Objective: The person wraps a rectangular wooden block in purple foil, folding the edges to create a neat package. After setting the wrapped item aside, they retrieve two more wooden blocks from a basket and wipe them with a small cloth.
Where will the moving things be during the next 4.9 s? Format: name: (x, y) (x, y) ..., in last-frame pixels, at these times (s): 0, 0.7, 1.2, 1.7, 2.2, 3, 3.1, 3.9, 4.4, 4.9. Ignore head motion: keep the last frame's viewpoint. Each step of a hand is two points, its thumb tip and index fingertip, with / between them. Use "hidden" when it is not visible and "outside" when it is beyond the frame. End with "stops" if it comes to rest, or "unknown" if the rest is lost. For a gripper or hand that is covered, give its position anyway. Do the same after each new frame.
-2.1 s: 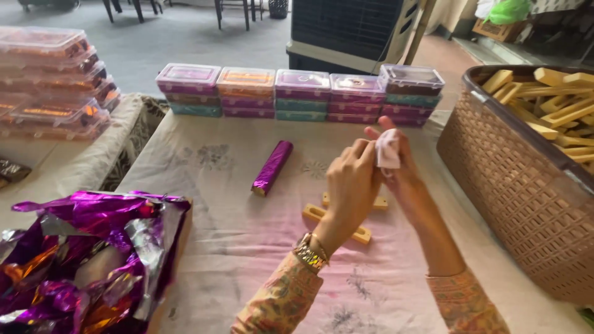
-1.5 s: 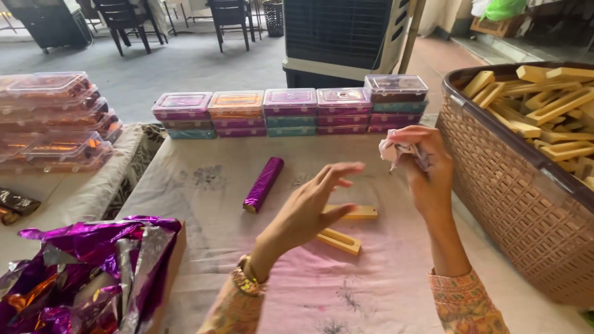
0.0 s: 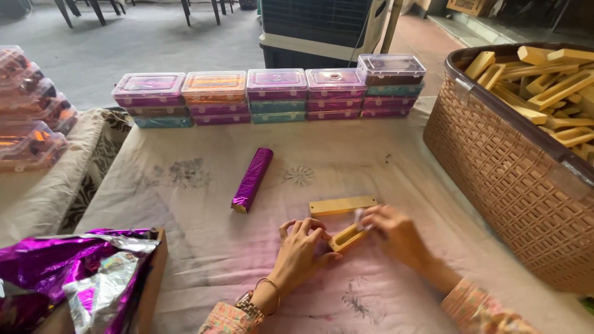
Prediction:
small pale pink cloth: (362, 219) (340, 233) (340, 235) (344, 244) (350, 238) (339, 239) (347, 236) (338, 240) (325, 242) (331, 239)
slotted wooden block: (353, 235) (355, 227) (356, 229) (357, 228) (357, 228) (354, 224) (355, 225) (353, 227) (351, 225) (353, 222)
right hand: (366, 230)/(361, 225) (353, 245)/(348, 237) (354, 245)/(349, 236) (351, 251)/(343, 238) (358, 241)/(353, 232) (349, 249)/(344, 237) (355, 245)/(350, 233) (347, 250)/(343, 239) (348, 248)/(332, 234) (345, 250)/(333, 233)

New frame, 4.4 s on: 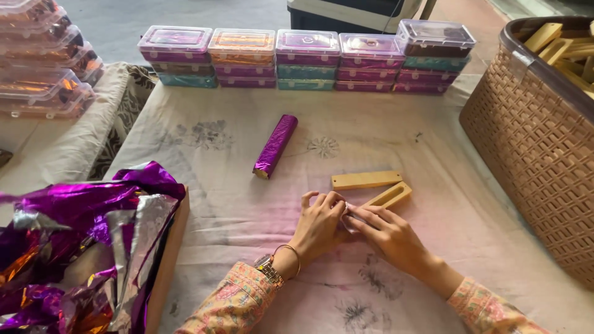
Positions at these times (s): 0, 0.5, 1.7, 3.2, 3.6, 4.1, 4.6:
small pale pink cloth: (348, 218) (355, 216) (392, 190) (384, 193) (391, 193) (396, 191) (394, 187)
right hand: (372, 227)/(357, 211) (369, 228)/(359, 210) (392, 208)/(387, 195) (395, 211)/(383, 199) (394, 207)/(384, 193) (395, 205)/(394, 196) (396, 204)/(393, 193)

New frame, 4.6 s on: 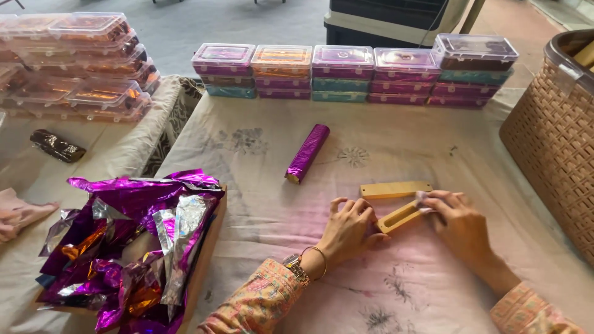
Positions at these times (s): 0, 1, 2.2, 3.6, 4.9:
small pale pink cloth: (423, 201) (419, 204) (384, 223) (403, 214) (416, 199)
left hand: (387, 241)/(373, 223) (388, 241)/(372, 224) (382, 239)/(371, 220) (384, 240)/(371, 222) (313, 177)/(273, 126)
right hand: (424, 219)/(422, 207) (420, 223)/(410, 206) (394, 240)/(384, 222) (410, 228)/(397, 214) (419, 216)/(411, 196)

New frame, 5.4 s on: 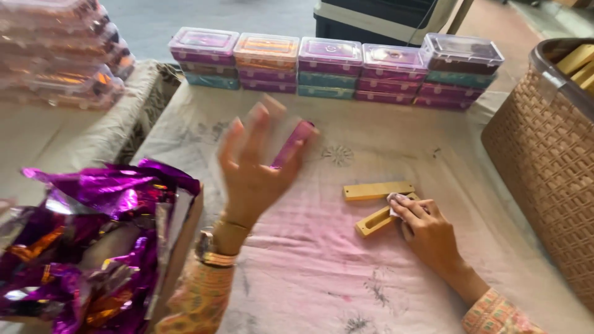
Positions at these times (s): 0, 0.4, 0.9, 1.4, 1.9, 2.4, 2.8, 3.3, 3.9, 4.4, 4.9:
small pale pink cloth: (396, 203) (394, 203) (360, 228) (370, 221) (359, 222) (359, 222) (365, 217) (384, 206) (389, 205) (403, 197) (403, 198)
slotted wooden block: (386, 216) (386, 216) (390, 211) stops
left hand: (288, 141)/(273, 125) (354, 192)/(355, 169) (363, 240)/(355, 215) (364, 236)/(354, 215) (360, 234)/(351, 214) (359, 234)/(350, 213) (363, 233)/(350, 214) (356, 236)/(356, 216) (356, 230)/(358, 209) stops
right hand: (400, 219)/(391, 198) (398, 220)/(391, 199) (379, 242)/(365, 225) (382, 237)/(374, 223) (375, 238)/(361, 223) (372, 239)/(359, 224) (375, 236)/(365, 217) (391, 222)/(381, 204) (396, 218)/(384, 201) (403, 210)/(397, 195) (405, 212)/(400, 199)

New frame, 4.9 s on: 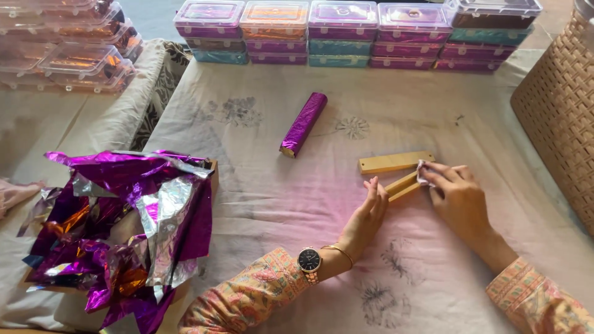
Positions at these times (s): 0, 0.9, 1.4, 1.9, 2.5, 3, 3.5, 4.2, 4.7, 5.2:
small pale pink cloth: (423, 173) (418, 183) (415, 183) (412, 179) (418, 180) (407, 185) (407, 185) (386, 195) (389, 193) (405, 184)
left hand: (369, 209)/(374, 185) (379, 214)/(367, 195) (380, 212)/(367, 193) (382, 212)/(372, 185) (380, 213)/(368, 192) (380, 213)/(368, 192) (380, 212)/(367, 191) (378, 213)/(369, 191) (378, 213)/(368, 192) (375, 204)/(372, 196)
right hand: (424, 188)/(420, 174) (420, 195)/(416, 187) (419, 195)/(412, 185) (415, 193)/(406, 179) (418, 191)/(414, 177) (409, 202)/(402, 179) (406, 203)/(400, 181) (396, 214)/(386, 188) (398, 207)/(388, 189) (414, 199)/(406, 180)

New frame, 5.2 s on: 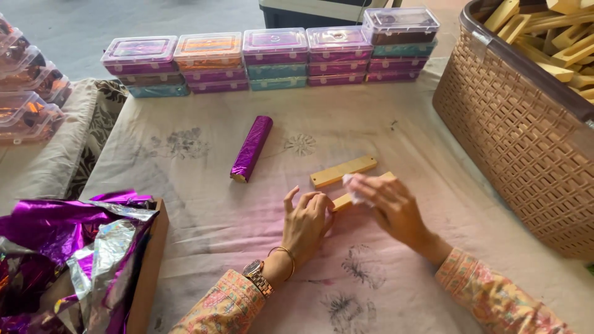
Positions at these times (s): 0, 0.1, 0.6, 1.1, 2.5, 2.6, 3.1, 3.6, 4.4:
small pale pink cloth: (355, 187) (340, 207) (336, 208) (375, 179) (344, 209) (366, 184) (355, 194) (346, 205) (375, 182)
left hand: (333, 212)/(329, 204) (331, 212)/(329, 202) (329, 210)/(328, 199) (330, 212)/(333, 195) (340, 222)/(331, 197) (340, 221)/(331, 197) (340, 221)/(330, 197) (341, 221)/(330, 194) (347, 219)/(331, 205)
right hand: (365, 200)/(354, 184) (355, 216)/(339, 199) (350, 222)/(335, 207) (380, 190)/(371, 176) (354, 217)/(340, 201) (371, 196)/(359, 182) (362, 204)/(352, 193) (354, 215)/(341, 199) (376, 198)/(372, 181)

